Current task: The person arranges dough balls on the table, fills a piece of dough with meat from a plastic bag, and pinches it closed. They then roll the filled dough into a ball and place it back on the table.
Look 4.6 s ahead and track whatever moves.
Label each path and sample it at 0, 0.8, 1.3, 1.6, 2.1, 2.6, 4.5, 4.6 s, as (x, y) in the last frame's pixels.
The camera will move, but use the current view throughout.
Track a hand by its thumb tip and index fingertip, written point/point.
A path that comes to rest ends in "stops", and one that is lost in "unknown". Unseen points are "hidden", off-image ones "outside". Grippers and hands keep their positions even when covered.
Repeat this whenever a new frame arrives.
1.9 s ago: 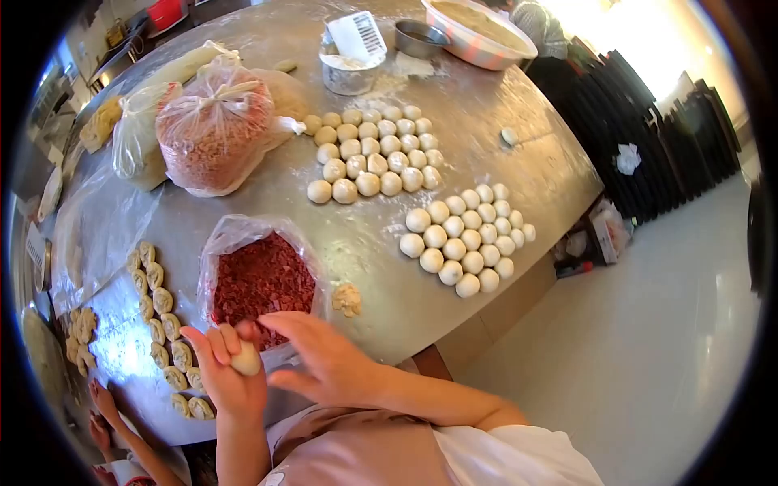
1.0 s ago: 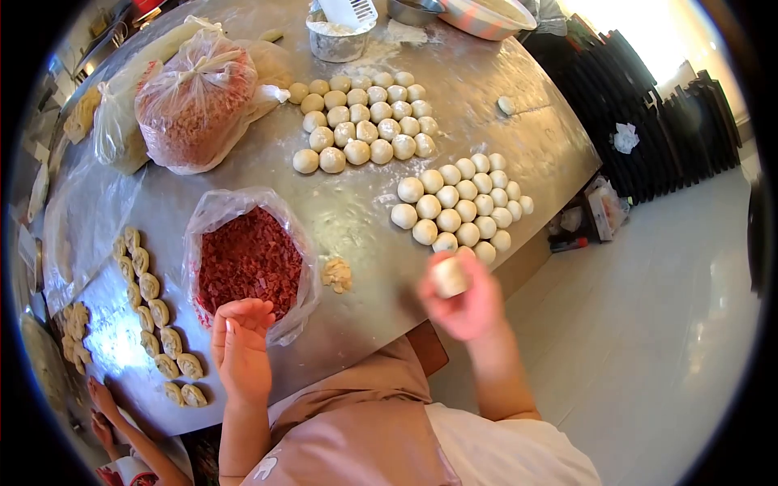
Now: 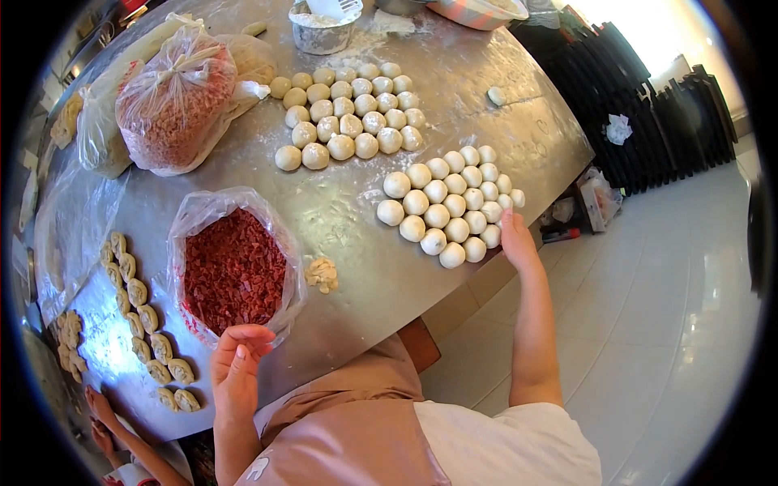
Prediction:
left hand: (240, 345)/(254, 331) (227, 355)/(238, 341) (220, 363)/(231, 346) (220, 361)/(232, 346) unknown
right hand: (507, 209)/(504, 221) (447, 265)/(455, 233) (444, 262)/(448, 234) (403, 233)/(408, 196) (431, 183)/(437, 162) (421, 232)/(422, 202) (469, 231)/(476, 204) (478, 229)/(487, 204)

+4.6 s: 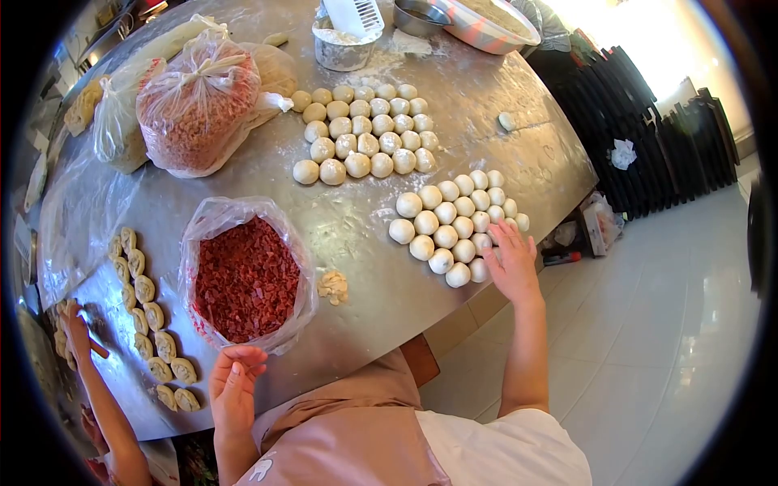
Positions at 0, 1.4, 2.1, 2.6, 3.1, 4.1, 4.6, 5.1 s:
filled dough piece: (167, 396) (167, 394) (157, 406) (196, 320) (210, 324) (192, 322) (202, 327) (204, 297)
right hand: (484, 251)/(494, 227) (232, 306)/(226, 265) (249, 296)/(251, 284) (228, 284)/(224, 263) (217, 315)/(203, 294) (220, 349)/(209, 271) (210, 312)/(213, 287) (226, 264)/(216, 262)

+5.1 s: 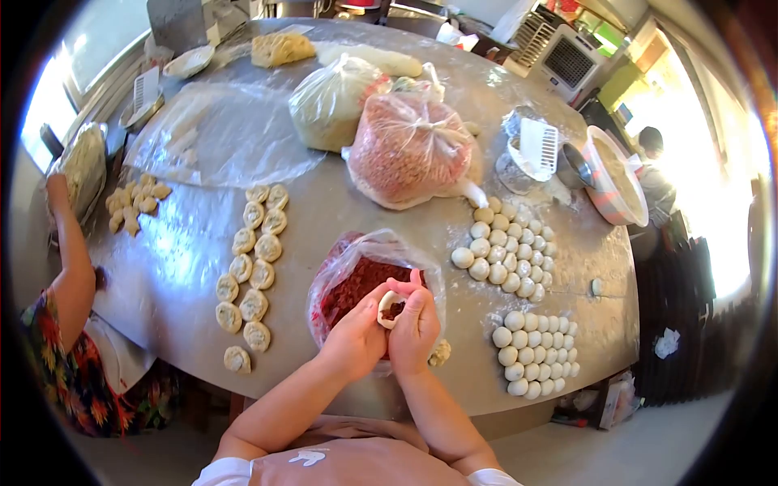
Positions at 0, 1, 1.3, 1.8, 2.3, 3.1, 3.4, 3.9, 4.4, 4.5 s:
filled dough piece: (393, 310) (391, 333) (385, 328) (376, 323) (366, 319) (387, 341) (575, 382) (569, 378) (577, 377) (577, 377)
left hand: (380, 299)/(400, 284) (389, 316)/(401, 309) (359, 333)/(385, 281) (390, 314)/(403, 294) (302, 281)/(356, 270) (342, 320)/(389, 288) (362, 321)/(390, 291) (365, 338)/(383, 321) (294, 338)/(312, 325) (247, 337)/(260, 327)
right hand: (412, 295)/(398, 287) (413, 301)/(402, 275) (395, 303)/(375, 308) (433, 305)/(413, 259) (381, 318)/(371, 302) (398, 330)/(378, 329) (584, 380)/(570, 378) (576, 367)/(563, 381) (594, 375)/(583, 374) (535, 354)/(533, 346)

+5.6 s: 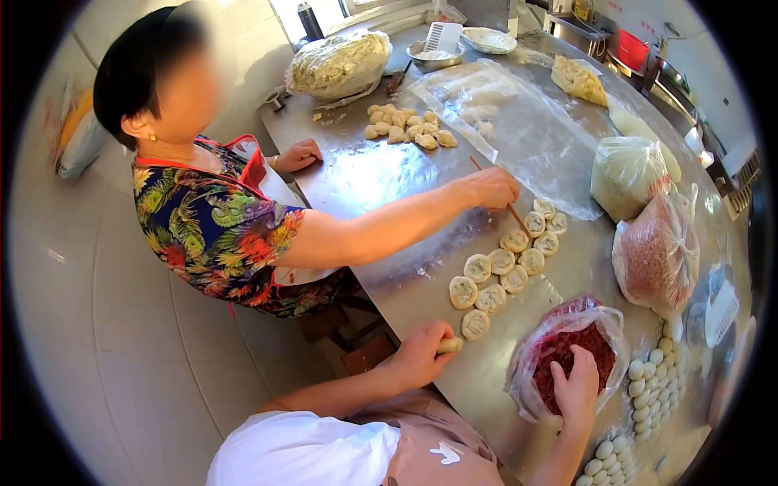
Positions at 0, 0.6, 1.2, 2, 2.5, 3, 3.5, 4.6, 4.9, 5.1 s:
filled dough piece: (449, 345) (541, 374) (564, 386) (564, 381) (570, 380) (571, 379) (573, 373) (569, 366) stops
left hand: (453, 354)/(449, 334) (556, 367)/(563, 368) (574, 387)/(582, 380) (576, 376)/(580, 375) (578, 355)/(586, 365) (581, 358)/(591, 363) (584, 364)/(590, 366) (580, 358)/(584, 355) stops
right hand: (556, 367)/(573, 348) (563, 377)/(574, 365) (568, 390)/(576, 371) (583, 379)/(590, 371) (581, 379)/(588, 363) (580, 379)/(588, 362) (584, 382)/(592, 364) (591, 378)/(602, 368) (569, 385)/(578, 371) (572, 379)/(576, 374)

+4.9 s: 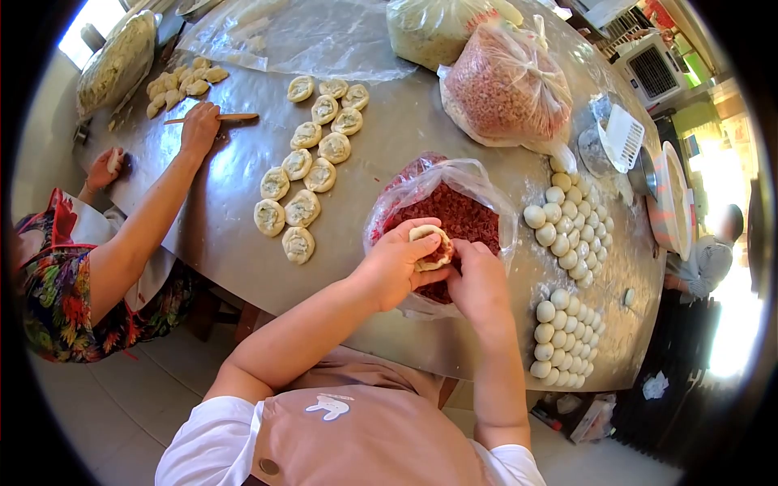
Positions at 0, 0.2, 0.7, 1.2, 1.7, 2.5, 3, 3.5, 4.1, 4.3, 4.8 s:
filled dough piece: (430, 247) (436, 249) (458, 265) (472, 273) (471, 271) (489, 266) (500, 263) (518, 268) hidden hidden hidden
left hand: (435, 232)/(443, 227) (435, 239)/(444, 231) (428, 229)/(449, 229) (438, 233)/(459, 234) (446, 249)/(461, 241) (452, 258)/(467, 247) (455, 244)/(477, 240) (473, 256)/(488, 232) (436, 217)/(445, 184) (463, 244)/(481, 228) (432, 203)/(444, 246)
right hand: (449, 266)/(453, 246) (449, 258)/(452, 250) (456, 254)/(458, 236) (468, 255)/(469, 240) (427, 296)/(463, 233) (474, 262)/(475, 248) (480, 257)/(480, 226) (515, 243)/(498, 217) (491, 244)/(485, 234) (467, 238)/(496, 206) (475, 261)/(493, 211)

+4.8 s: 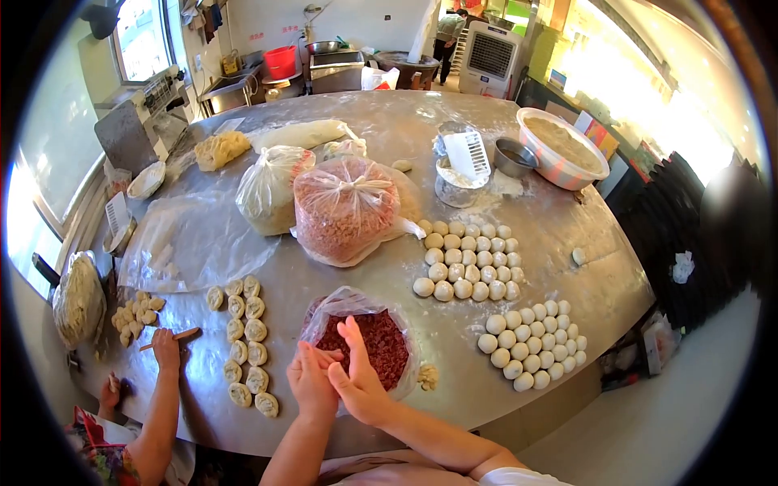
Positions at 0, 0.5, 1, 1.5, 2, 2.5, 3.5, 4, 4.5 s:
filled dough piece: hidden (328, 381) (378, 378) (422, 373) (592, 354) (588, 350) stops
left hand: (302, 343)/(327, 363) (312, 361)/(340, 359) (307, 373)/(335, 350) (359, 376)/(393, 343) (373, 369)/(390, 360) (366, 372)/(388, 365) (323, 374)/(345, 371) (319, 379)/(294, 355) (335, 381)/(314, 356)
right hand: (332, 366)/(343, 325) (337, 368)/(322, 363) (331, 375)/(322, 369) (431, 361)/(412, 363) (598, 342)/(599, 353) (598, 335)/(585, 349) (599, 335)/(609, 341) (413, 339)/(421, 335) (396, 343)/(403, 337)

